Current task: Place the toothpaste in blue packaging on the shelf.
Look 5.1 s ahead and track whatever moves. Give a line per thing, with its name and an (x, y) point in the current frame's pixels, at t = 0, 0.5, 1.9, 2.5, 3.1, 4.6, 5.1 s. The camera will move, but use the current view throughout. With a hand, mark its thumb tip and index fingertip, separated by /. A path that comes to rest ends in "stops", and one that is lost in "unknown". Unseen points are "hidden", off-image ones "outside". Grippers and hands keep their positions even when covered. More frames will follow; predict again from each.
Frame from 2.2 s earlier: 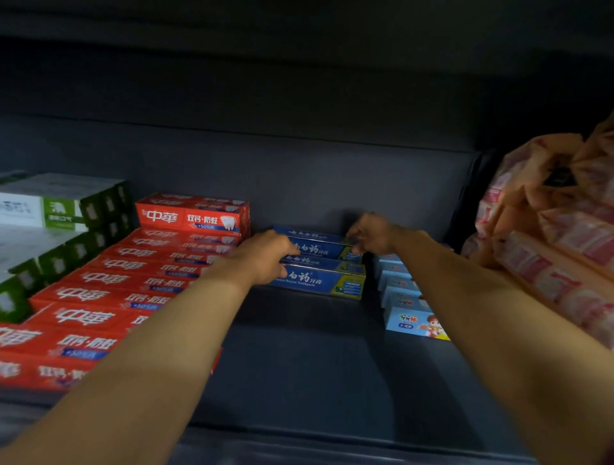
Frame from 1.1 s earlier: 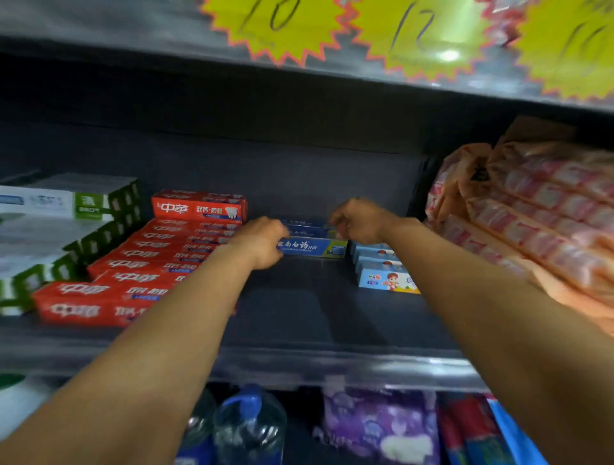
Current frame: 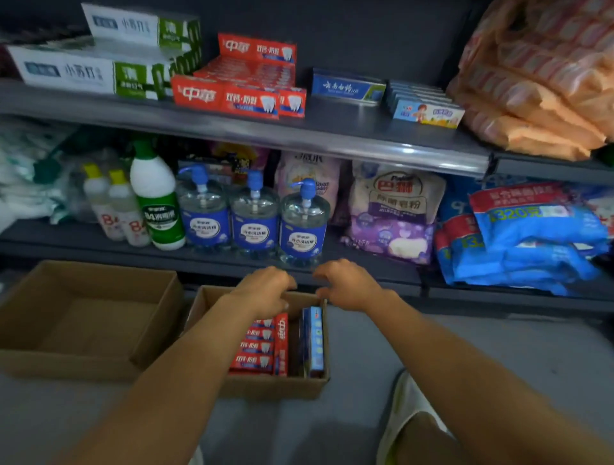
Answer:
dark blue toothpaste box: (306, 342) (306, 342) (306, 342) (306, 342) (305, 348) (384, 141) (386, 108)
light blue children's toothpaste box: (317, 340) (317, 340) (316, 310) (336, 297) (332, 303) (452, 133) (459, 101)
left hand: (287, 304)/(294, 291) (280, 336)/(288, 319) (289, 335)/(296, 321) (301, 338)/(314, 328) (301, 336)/(318, 329) (355, 133)/(363, 112) (364, 102)/(368, 81)
right hand: (317, 293)/(314, 279) (306, 320)/(312, 303) (308, 307)/(319, 292) (325, 293)/(329, 286) (320, 297)/(329, 289) (432, 125)/(427, 110) (447, 101)/(440, 87)

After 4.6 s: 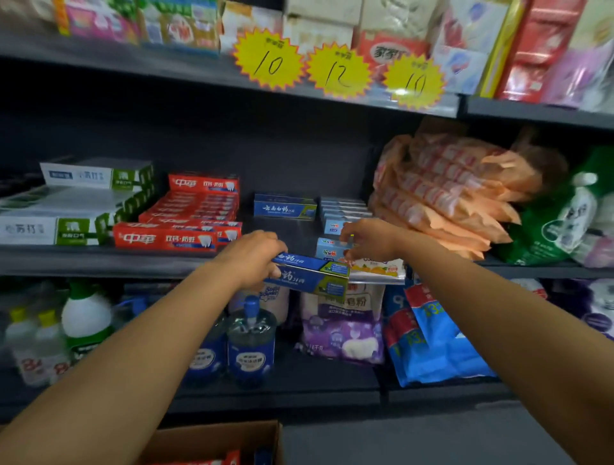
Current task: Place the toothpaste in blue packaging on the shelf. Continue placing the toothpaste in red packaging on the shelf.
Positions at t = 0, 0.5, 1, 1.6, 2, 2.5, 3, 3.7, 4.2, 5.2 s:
dark blue toothpaste box: (303, 275) (309, 238) (301, 234) (297, 235) (291, 228) (294, 218) (293, 217) (287, 215) stops
light blue children's toothpaste box: (361, 262) (368, 227) (359, 232) stops
left hand: (278, 270)/(285, 248) (290, 233)/(293, 215) (287, 229)/(288, 214) (283, 232)/(283, 221) (279, 225)/(275, 214) (282, 215)/(279, 204) (280, 214)/(279, 205) (272, 223)/(272, 218) (235, 305)/(238, 302) outside
right hand: (344, 254)/(340, 241) (359, 226)/(353, 214) (351, 231)/(345, 221) (351, 234)/(345, 222) (343, 211)/(334, 205) (333, 203)/(324, 202) (328, 201)/(321, 202) (317, 213)/(307, 213) (291, 284)/(274, 281) outside

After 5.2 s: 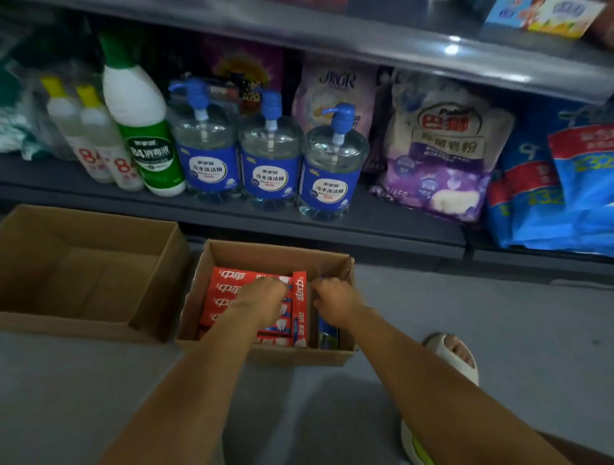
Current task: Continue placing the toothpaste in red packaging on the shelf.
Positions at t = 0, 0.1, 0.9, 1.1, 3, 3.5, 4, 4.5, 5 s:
red toothpaste boxes: (299, 308) (299, 308) (301, 309) (304, 309) (307, 267) (348, 133) outside outside outside
red toothpaste boxes: (247, 323) (247, 323) (247, 323) (247, 323) (256, 294) (216, 200) outside outside outside
left hand: (285, 309)/(287, 292) (279, 309)/(282, 293) (262, 303)/(267, 291) (257, 299)/(262, 286) (256, 308)/(261, 282) (197, 187)/(224, 159) outside outside outside
right hand: (312, 298)/(311, 292) (304, 297)/(306, 291) (287, 309)/(305, 292) (287, 305)/(305, 288) (299, 273)/(304, 245) (314, 138)/(320, 111) outside outside outside

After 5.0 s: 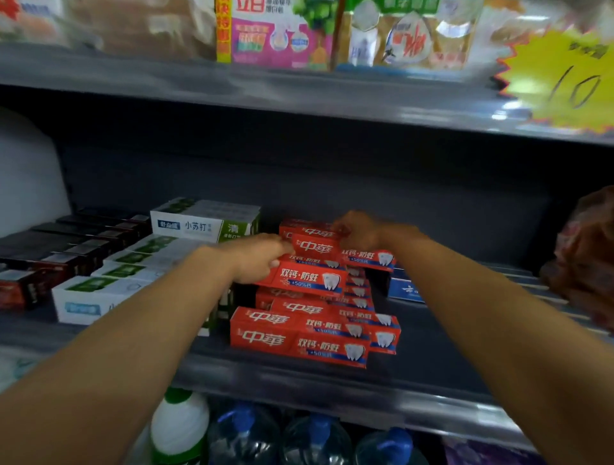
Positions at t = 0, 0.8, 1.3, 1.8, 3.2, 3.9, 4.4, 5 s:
red toothpaste boxes: (342, 251) (322, 247) (321, 245) (325, 243) (325, 243) (325, 243) (325, 243) hidden
red toothpaste boxes: (299, 278) (291, 273) (292, 271) (319, 269) (326, 254) stops
left hand: (282, 264)/(298, 252) (276, 260)/(292, 254) (277, 260)/(293, 252) (309, 257)/(320, 251) (317, 257)/(326, 257) outside outside outside
right hand: (333, 249)/(327, 236) (315, 246)/(310, 238) (316, 240)/(309, 235) (362, 244)/(362, 248) (397, 259)/(384, 261) outside outside outside

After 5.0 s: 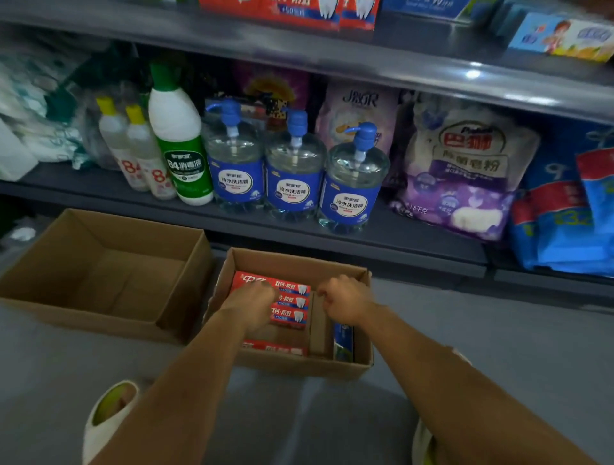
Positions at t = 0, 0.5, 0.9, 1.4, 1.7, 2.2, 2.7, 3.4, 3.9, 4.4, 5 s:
red toothpaste boxes: (272, 297) (272, 297) (272, 297) (266, 296) (267, 298) (274, 294) (285, 238) outside outside outside outside
red toothpaste boxes: (269, 314) (269, 314) (265, 315) (265, 327) (264, 328) (267, 317) (262, 277) (220, 30) outside outside outside
left hand: (276, 313)/(278, 294) (269, 318)/(278, 297) (269, 320)/(275, 297) (259, 323)/(274, 306) (257, 321)/(273, 305) (265, 321)/(272, 302) (240, 282)/(253, 261) (173, 43)/(192, 18) outside outside outside
right hand: (322, 300)/(316, 292) (302, 308)/(301, 292) (295, 303)/(296, 292) (286, 307)/(282, 286) (283, 313)/(281, 286) (292, 307)/(290, 284) (317, 249)/(325, 232) outside outside outside outside

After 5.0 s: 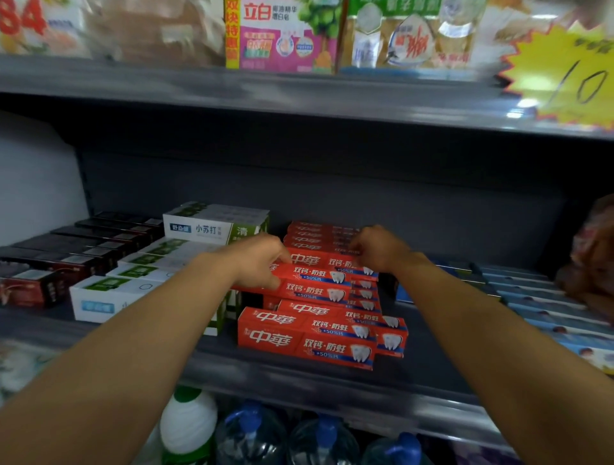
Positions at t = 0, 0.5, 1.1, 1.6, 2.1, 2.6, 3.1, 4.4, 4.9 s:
red toothpaste boxes: (297, 283) (328, 275) (339, 273) (332, 275) stops
left hand: (284, 287)/(296, 274) (314, 282)/(326, 273) (327, 264)/(334, 253) (323, 286)/(333, 272) outside outside outside outside outside
right hand: (349, 262)/(348, 257) (380, 260)/(381, 258) (406, 278)/(397, 276) (415, 293)/(403, 290) outside/(435, 464) outside outside outside outside

